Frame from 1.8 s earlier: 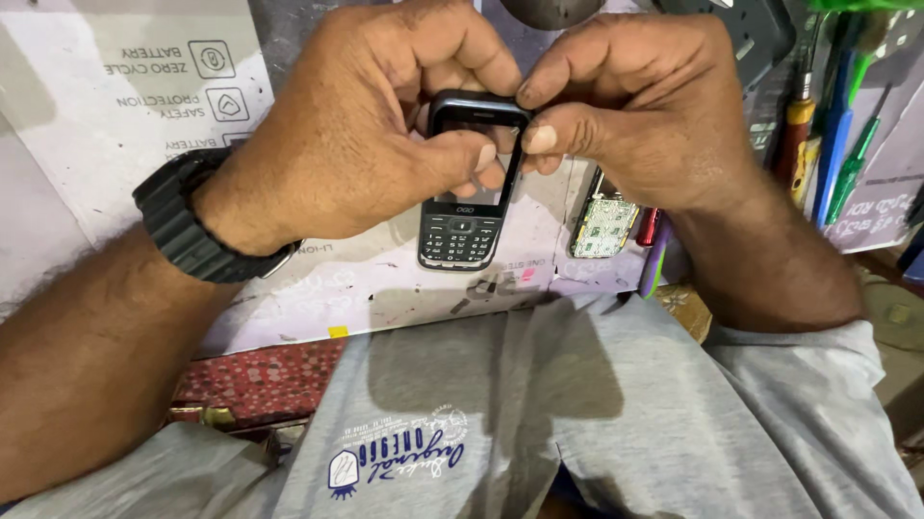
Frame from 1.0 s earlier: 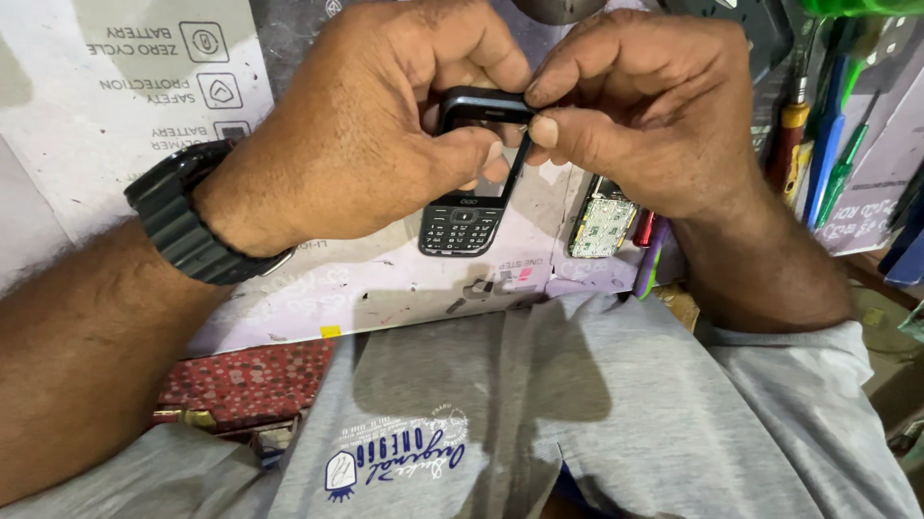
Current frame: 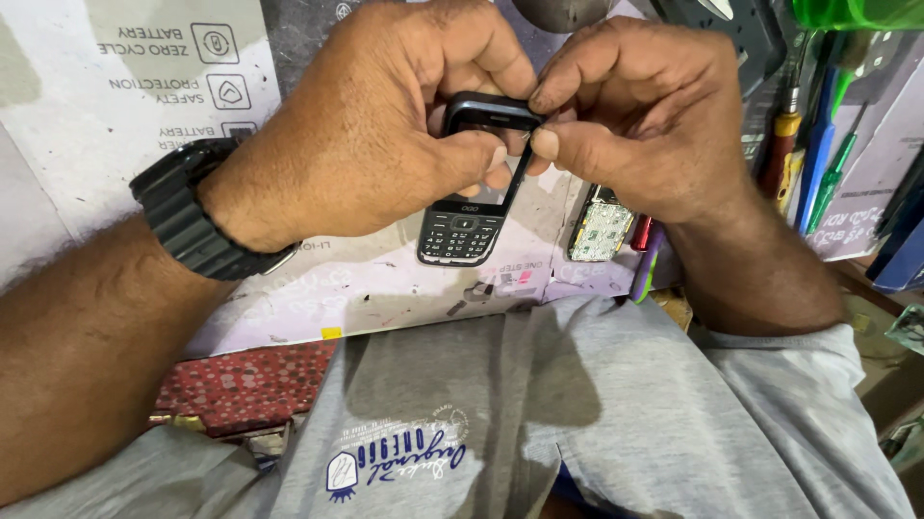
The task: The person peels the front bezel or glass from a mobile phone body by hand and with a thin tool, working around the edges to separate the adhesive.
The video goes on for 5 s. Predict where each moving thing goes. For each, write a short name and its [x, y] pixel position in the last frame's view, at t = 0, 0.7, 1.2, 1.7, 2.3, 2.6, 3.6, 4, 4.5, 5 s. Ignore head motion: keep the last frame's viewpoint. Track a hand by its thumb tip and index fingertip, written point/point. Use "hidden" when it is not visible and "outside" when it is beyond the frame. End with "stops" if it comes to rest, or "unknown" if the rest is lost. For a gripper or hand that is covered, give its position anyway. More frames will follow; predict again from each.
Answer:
black keypad phone front housing: [475, 180] [477, 172] [477, 168] [478, 165] [479, 166] stops
left hand: [512, 150]/[530, 115] [510, 136]/[538, 92] [510, 126]/[535, 76] [516, 124]/[536, 81] [518, 125]/[527, 81] [522, 129]/[537, 81] [520, 126]/[524, 86] [518, 122]/[532, 83] [513, 122]/[541, 72] [522, 125]/[539, 77]
right hand: [544, 127]/[549, 97] [547, 116]/[551, 87] [549, 112]/[556, 88] [548, 107]/[553, 80] [546, 105]/[556, 78] [547, 100]/[554, 73] [556, 108]/[559, 72] [545, 108]/[557, 74] stops

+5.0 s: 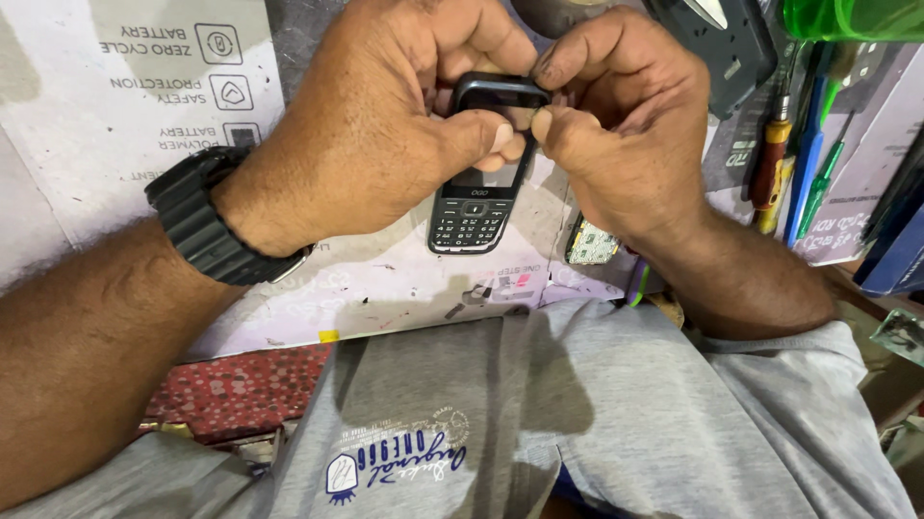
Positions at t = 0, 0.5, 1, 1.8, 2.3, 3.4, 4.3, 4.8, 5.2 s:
black keypad phone front housing: [484, 164] [478, 164] [468, 168] [467, 169] [466, 171] [466, 170] [463, 172] [443, 340] [455, 319]
left hand: [520, 127]/[537, 80] [513, 120]/[518, 83] [509, 104]/[509, 86] [503, 110]/[508, 94] [509, 111]/[509, 89] [512, 114]/[504, 85] [497, 117]/[510, 90] [461, 282]/[457, 254] [466, 274]/[471, 260]
right hand: [543, 109]/[555, 76] [539, 113]/[553, 80] [528, 118]/[542, 88] [532, 123]/[544, 88] [528, 121]/[541, 90] [529, 120]/[540, 97] [529, 123]/[536, 91] [461, 284]/[462, 268] [480, 274]/[478, 262]

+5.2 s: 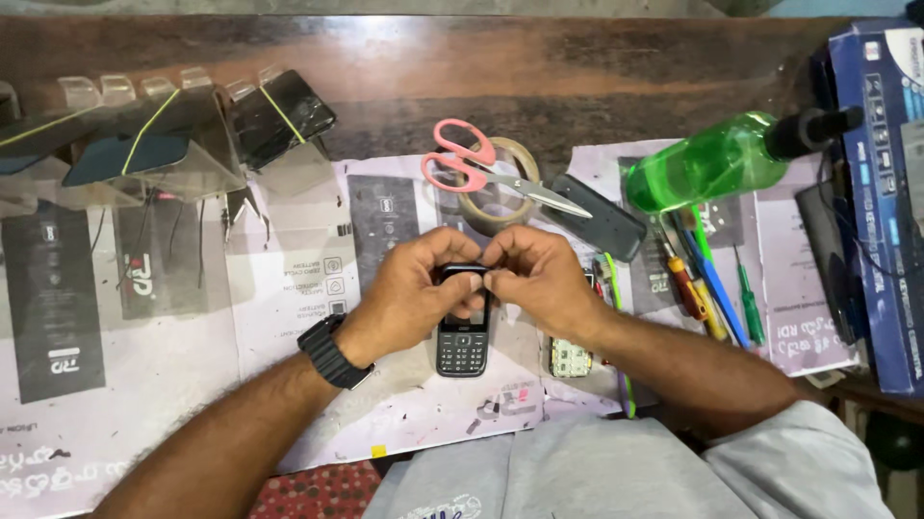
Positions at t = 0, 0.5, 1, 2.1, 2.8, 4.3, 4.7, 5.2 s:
black keypad phone front housing: [463, 320] [470, 181] [472, 183] [471, 185] [488, 174] [484, 172] [480, 173] [475, 173]
left hand: [474, 276]/[479, 262] [511, 120]/[523, 93] [512, 125]/[530, 103] [499, 142]/[519, 113] [514, 134]/[525, 93] [515, 119]/[515, 98] [512, 122]/[514, 97] [509, 127]/[505, 97]
right hand: [488, 276]/[486, 264] [522, 123]/[533, 105] [536, 131]/[546, 101] [548, 134]/[546, 110] [532, 139]/[547, 86] [537, 130]/[551, 89] [532, 136]/[545, 92] [527, 138]/[540, 93]

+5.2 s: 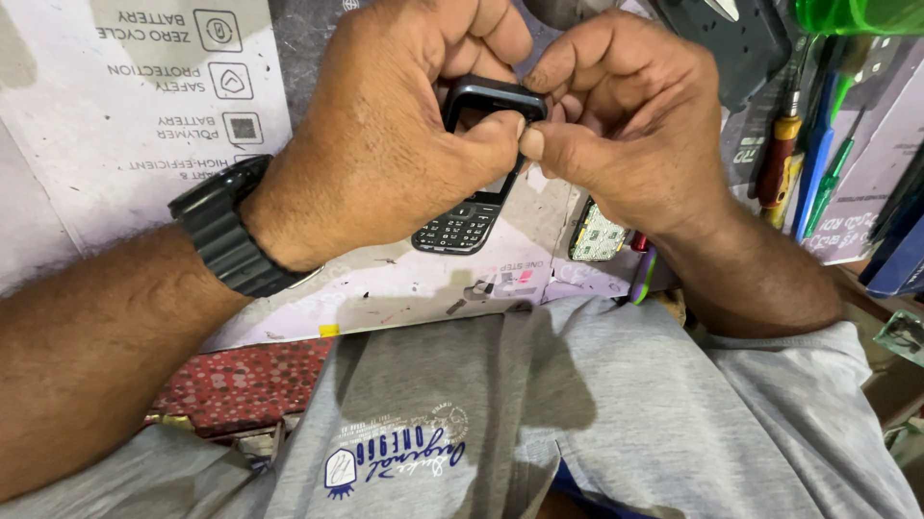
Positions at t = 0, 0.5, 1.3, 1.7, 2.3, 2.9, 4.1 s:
black keypad phone front housing: [474, 167] [475, 169] [474, 176] [481, 180] [479, 186] [471, 182] [467, 186]
left hand: [509, 118]/[505, 86] [515, 109]/[517, 81] [507, 116]/[517, 69] [505, 112]/[513, 70] [508, 111]/[512, 57] [515, 131]/[510, 24] [506, 135]/[504, 34]
right hand: [528, 130]/[542, 82] [534, 135]/[544, 85] [547, 114]/[545, 92] [552, 115]/[547, 83] [547, 132]/[552, 102] [540, 134]/[546, 104] [537, 144]/[543, 118]

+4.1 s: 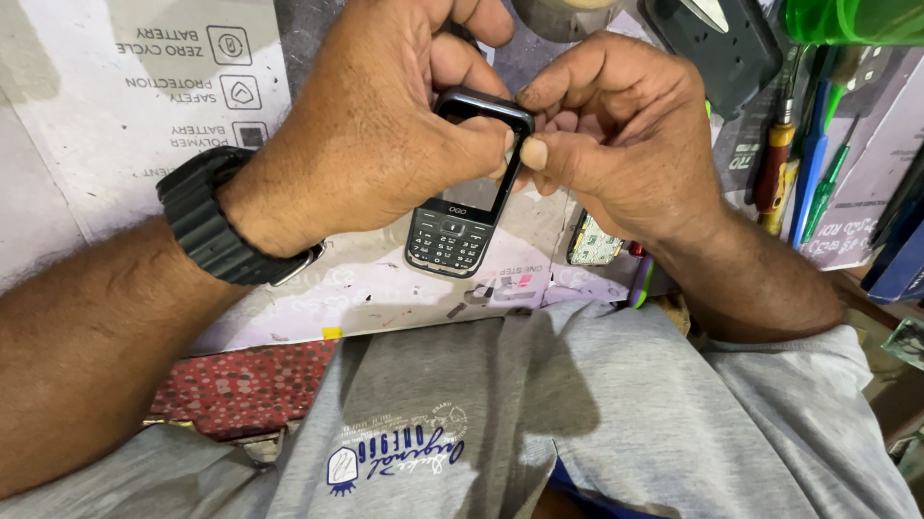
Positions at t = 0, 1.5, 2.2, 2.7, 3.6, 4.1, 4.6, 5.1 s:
black keypad phone front housing: [465, 183] [466, 173] [465, 176] [463, 175] [461, 174] [473, 168] [471, 169] [474, 156]
left hand: [502, 133]/[499, 36] [498, 126]/[488, 27] [496, 130]/[476, 32] [498, 129]/[473, 41] [495, 133]/[473, 41] [500, 118]/[484, 30] [502, 118]/[486, 36] [510, 106]/[503, 35]
right hand: [533, 142]/[538, 118] [526, 151]/[534, 151] [520, 153]/[527, 153] [520, 153]/[527, 153] [516, 156]/[523, 155] [525, 144]/[534, 144] [528, 140]/[528, 139] [541, 125]/[543, 136]

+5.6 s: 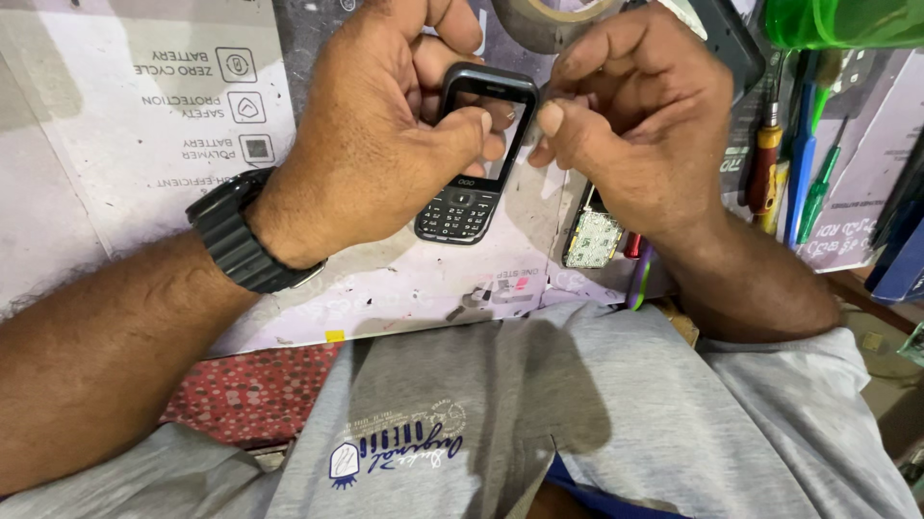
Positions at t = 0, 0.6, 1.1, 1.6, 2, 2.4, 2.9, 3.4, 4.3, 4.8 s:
black keypad phone front housing: [472, 154] [476, 153] [481, 146] [487, 134] [489, 133] [483, 127] [483, 188] [487, 160] [486, 147] [487, 151]
left hand: [488, 111]/[480, 47] [488, 115]/[476, 51] [488, 99]/[471, 35] [509, 90]/[467, 44] [508, 94]/[470, 34] [497, 77]/[462, 20] [506, 160]/[522, 61] [524, 124]/[460, 34] [488, 90]/[505, 97] [484, 110]/[503, 90]
right hand: [550, 96]/[566, 69] [530, 101]/[552, 73] [544, 94]/[554, 80] [558, 72]/[553, 92] [559, 65]/[551, 79] [557, 68]/[556, 84] [546, 109]/[542, 111] [560, 83]/[558, 95] [576, 82]/[579, 87] [557, 89]/[579, 86]

